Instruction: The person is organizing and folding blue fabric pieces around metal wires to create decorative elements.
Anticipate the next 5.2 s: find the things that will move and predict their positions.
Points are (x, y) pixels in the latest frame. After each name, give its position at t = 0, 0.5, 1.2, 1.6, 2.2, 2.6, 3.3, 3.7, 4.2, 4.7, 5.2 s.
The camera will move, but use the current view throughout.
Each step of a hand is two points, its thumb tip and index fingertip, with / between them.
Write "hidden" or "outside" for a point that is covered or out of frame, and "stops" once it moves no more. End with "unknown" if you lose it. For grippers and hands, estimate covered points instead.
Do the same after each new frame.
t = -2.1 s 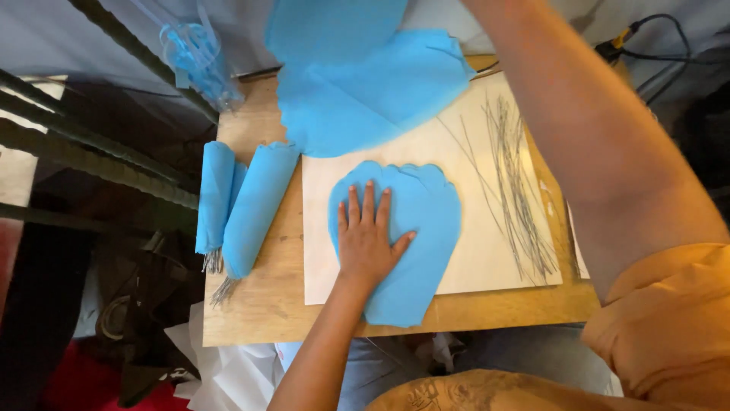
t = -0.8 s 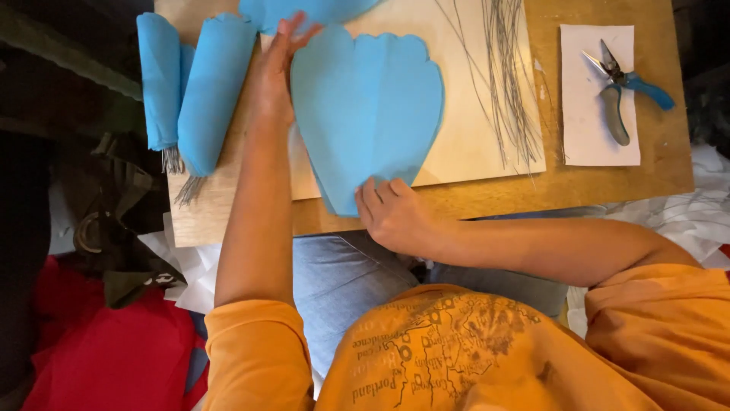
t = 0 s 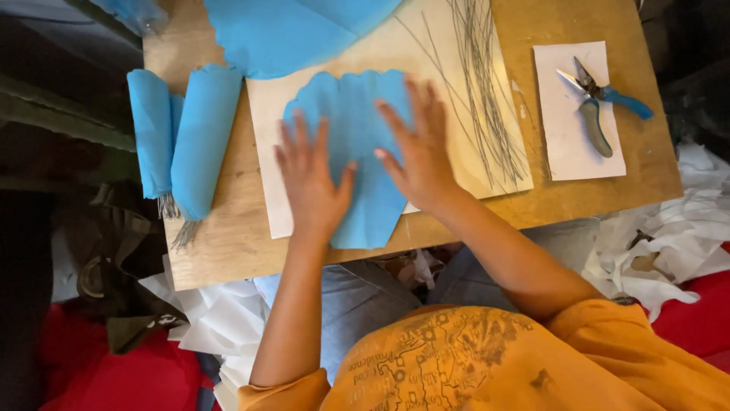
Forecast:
stack of small blue fabric petals: (356, 154) (356, 154) (357, 148) (360, 137) (378, 212) (399, 195) (351, 145) (343, 149) stops
left hand: (354, 166)/(323, 122) (304, 174)/(269, 128) (329, 253)/(324, 229) (304, 253)/(302, 222) (356, 243)/(351, 234) (369, 226)/(359, 213) (345, 161)/(334, 101) (368, 168)/(351, 114) (370, 165)/(352, 113) (350, 157)/(329, 106) (354, 135)/(322, 92)
right hand: (376, 152)/(378, 103) (378, 199)/(380, 150) (357, 255)/(340, 217) (375, 203)/(358, 189) (445, 254)/(468, 258) (426, 211)/(425, 180) (433, 6)/outside outside outside outside (491, 113)/(524, 92)

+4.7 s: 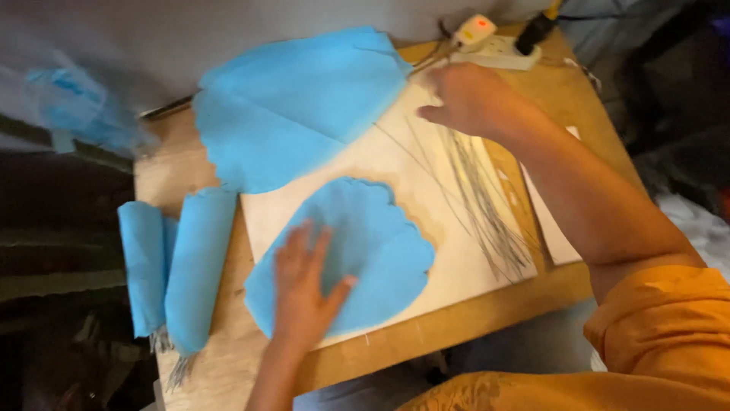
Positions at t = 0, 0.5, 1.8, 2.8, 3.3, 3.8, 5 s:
bundle of thin metal wires: (477, 196) (477, 181) (558, 184) (529, 124) (513, 140) (502, 129) (475, 174)
left hand: (350, 275)/(325, 230) (351, 250)/(315, 212) (465, 315)/(444, 260) (694, 219)/(636, 144) (620, 171)/(552, 203) (602, 163)/(542, 200) (552, 195)/(513, 236)
right hand: (423, 116)/(430, 96) (483, 213)/(511, 189) (535, 200)/(539, 200) (477, 231)/(499, 228) (467, 227)/(473, 234) (455, 231)/(483, 236) (509, 281)/(494, 294)

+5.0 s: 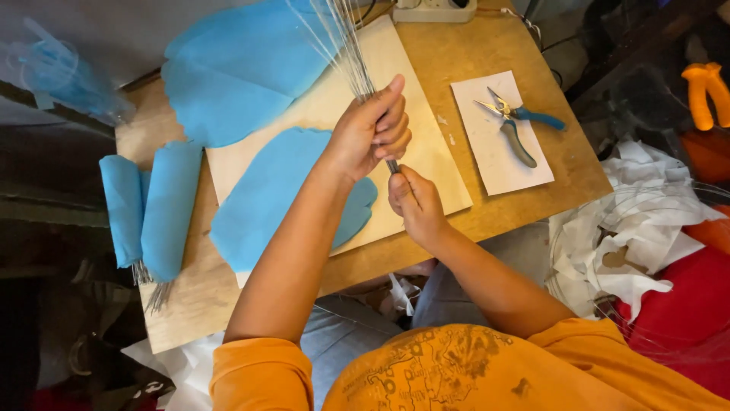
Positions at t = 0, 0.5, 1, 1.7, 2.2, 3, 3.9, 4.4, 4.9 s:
stack of small blue fabric petals: (279, 196) (279, 196) (279, 196) (310, 200) (301, 236) (310, 229) (309, 226) (310, 223) (299, 225)
bundle of thin metal wires: (363, 86) (363, 126) (405, 134) (449, 128) (320, 233) (323, 261) (384, 265) (422, 267) (440, 246)
right hand: (400, 177)/(399, 198) (400, 199)/(401, 221) (418, 179)/(422, 203) (456, 154)/(451, 180) (355, 253)/(368, 257) (360, 274)/(373, 278) (371, 277)/(381, 279) (354, 264)/(355, 264) (353, 254)/(361, 235)

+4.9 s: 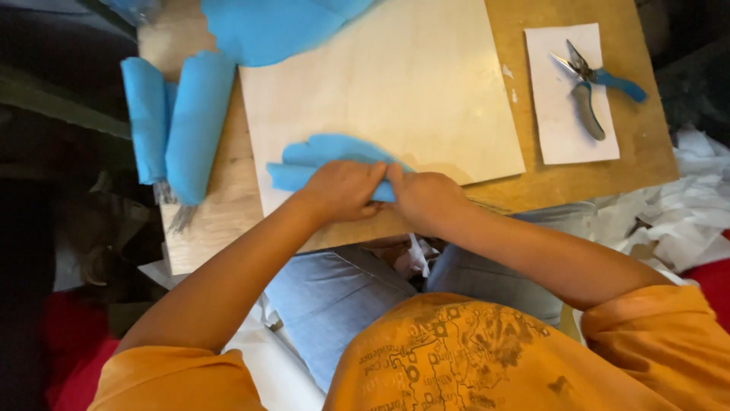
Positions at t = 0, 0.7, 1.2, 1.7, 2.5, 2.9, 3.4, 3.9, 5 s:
stack of small blue fabric petals: (336, 162) (343, 160) (363, 144) (355, 154) (204, 126) (243, 135) (233, 122) (224, 129) (233, 142)
bundle of thin metal wires: (488, 207) hidden hidden hidden (294, 265) (269, 261) (239, 257) (213, 253) (191, 253)
stack of large blue fabric petals: (279, 25) (279, 25) (279, 25) (279, 25) (279, 25) (279, 25) (279, 25) outside (398, 97)
left hand: (380, 206)/(377, 180) (364, 165)/(370, 162) (365, 136)/(368, 141) (321, 144)/(324, 150) (231, 138)/(215, 117) (248, 154)/(227, 145) (242, 150)/(216, 142) (236, 142)/(208, 118) (284, 169)/(251, 129)
right hand: (391, 202)/(402, 182) (403, 198)/(410, 176) (414, 183)/(412, 166) (385, 196)/(383, 182) (220, 185)/(220, 186) (356, 91)/(342, 80) outside outside (498, 168)/(495, 162)

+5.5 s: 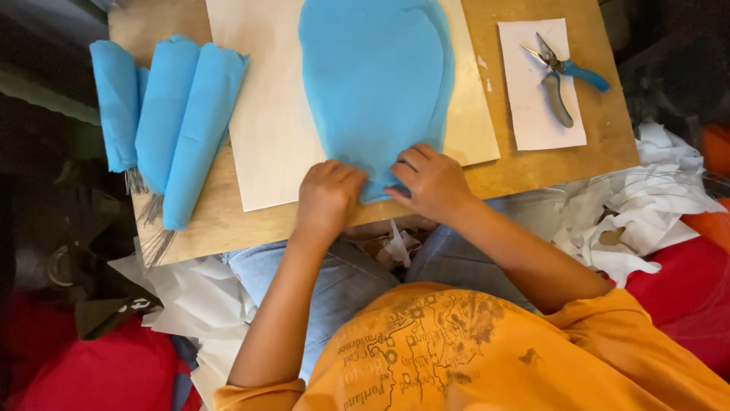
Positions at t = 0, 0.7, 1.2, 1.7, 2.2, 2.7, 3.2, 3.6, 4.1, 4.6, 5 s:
stack of large blue fabric petals: (376, 89) (383, 72) (376, 83) (377, 76) (377, 79) (377, 79) (378, 86) (382, 89) (378, 88) (377, 93) (378, 87)
left hand: (363, 181)/(365, 181) (391, 98)/(394, 107) (395, 152)/(388, 159) (379, 156)/(396, 149) (393, 154)/(402, 154) (399, 151)/(404, 163) (393, 165)/(395, 160) (369, 170)/(376, 151) (356, 165)/(362, 142) (363, 149)/(364, 151) (364, 149)/(369, 138)
right hand: (393, 184)/(396, 172) (403, 105)/(382, 95) (429, 63)/(429, 38) (424, 9)/(407, 3) (418, 27)/(422, 9) (422, 20)/(425, 15) unknown

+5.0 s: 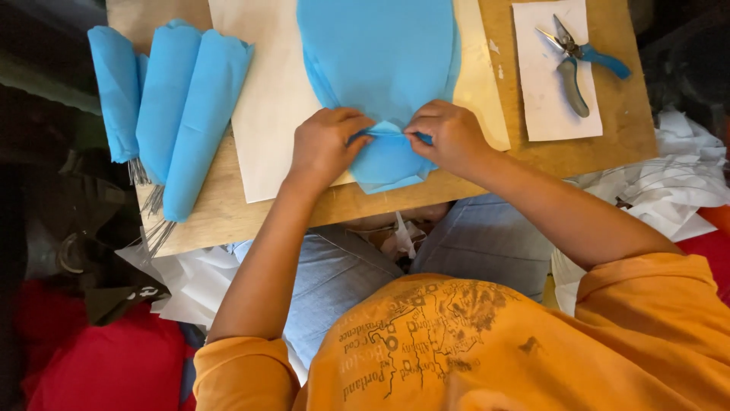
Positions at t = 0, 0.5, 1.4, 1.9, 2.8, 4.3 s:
stack of large blue fabric petals: (381, 71) (380, 69) (390, 54) (373, 53) (375, 67) (374, 59)
left hand: (365, 137)/(370, 125) (370, 122)/(370, 118) (393, 72)/(387, 85) (367, 128)/(373, 135) (367, 146)/(378, 135) (373, 149)/(376, 138)
right hand: (408, 135)/(410, 134) (413, 123)/(411, 123) (472, 64)/(448, 107) outside outside (374, 99)/(370, 93)

